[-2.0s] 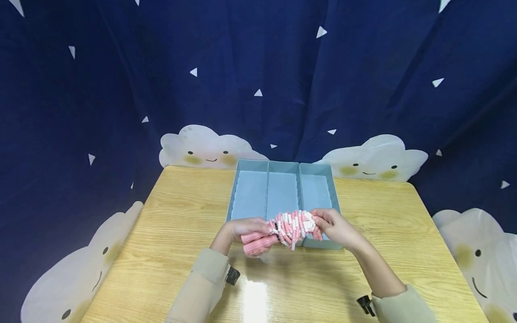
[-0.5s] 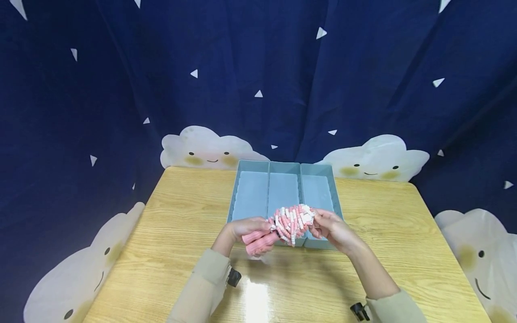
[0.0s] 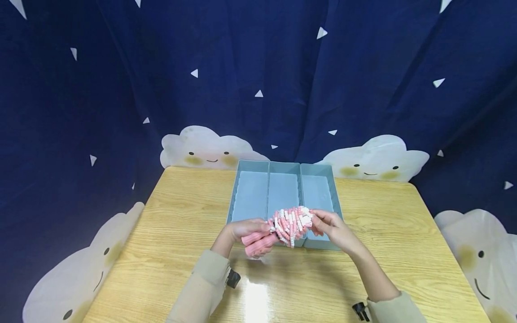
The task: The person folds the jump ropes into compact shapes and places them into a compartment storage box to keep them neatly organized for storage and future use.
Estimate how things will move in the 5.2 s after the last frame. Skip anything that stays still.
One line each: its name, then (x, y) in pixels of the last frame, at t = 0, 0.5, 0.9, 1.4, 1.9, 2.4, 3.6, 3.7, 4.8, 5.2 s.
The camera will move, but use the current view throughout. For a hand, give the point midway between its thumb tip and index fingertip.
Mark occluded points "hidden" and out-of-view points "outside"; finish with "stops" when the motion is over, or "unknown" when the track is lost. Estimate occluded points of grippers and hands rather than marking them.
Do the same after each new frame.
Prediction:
pink and white beaded jump rope: (280, 229) (283, 228) (283, 228) (280, 228) (280, 229) (278, 227) (262, 204) (261, 204) (254, 198) (253, 195)
left hand: (273, 238) (276, 238) (274, 237) (278, 236) (275, 239) (278, 235) (267, 210) (266, 209) (259, 199) (258, 197)
right hand: (310, 220) (315, 214) (313, 212) (312, 213) (314, 218) (313, 210) (305, 199) (304, 199) (304, 206) (304, 208)

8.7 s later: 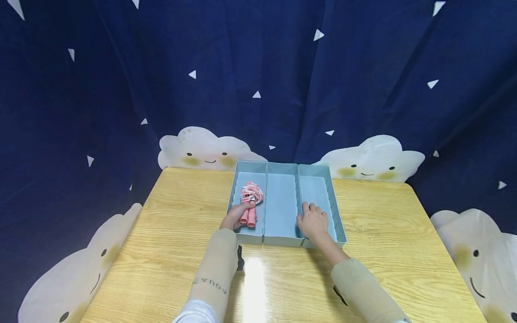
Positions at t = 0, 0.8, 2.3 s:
left hand: (257, 206) (253, 208) (248, 201)

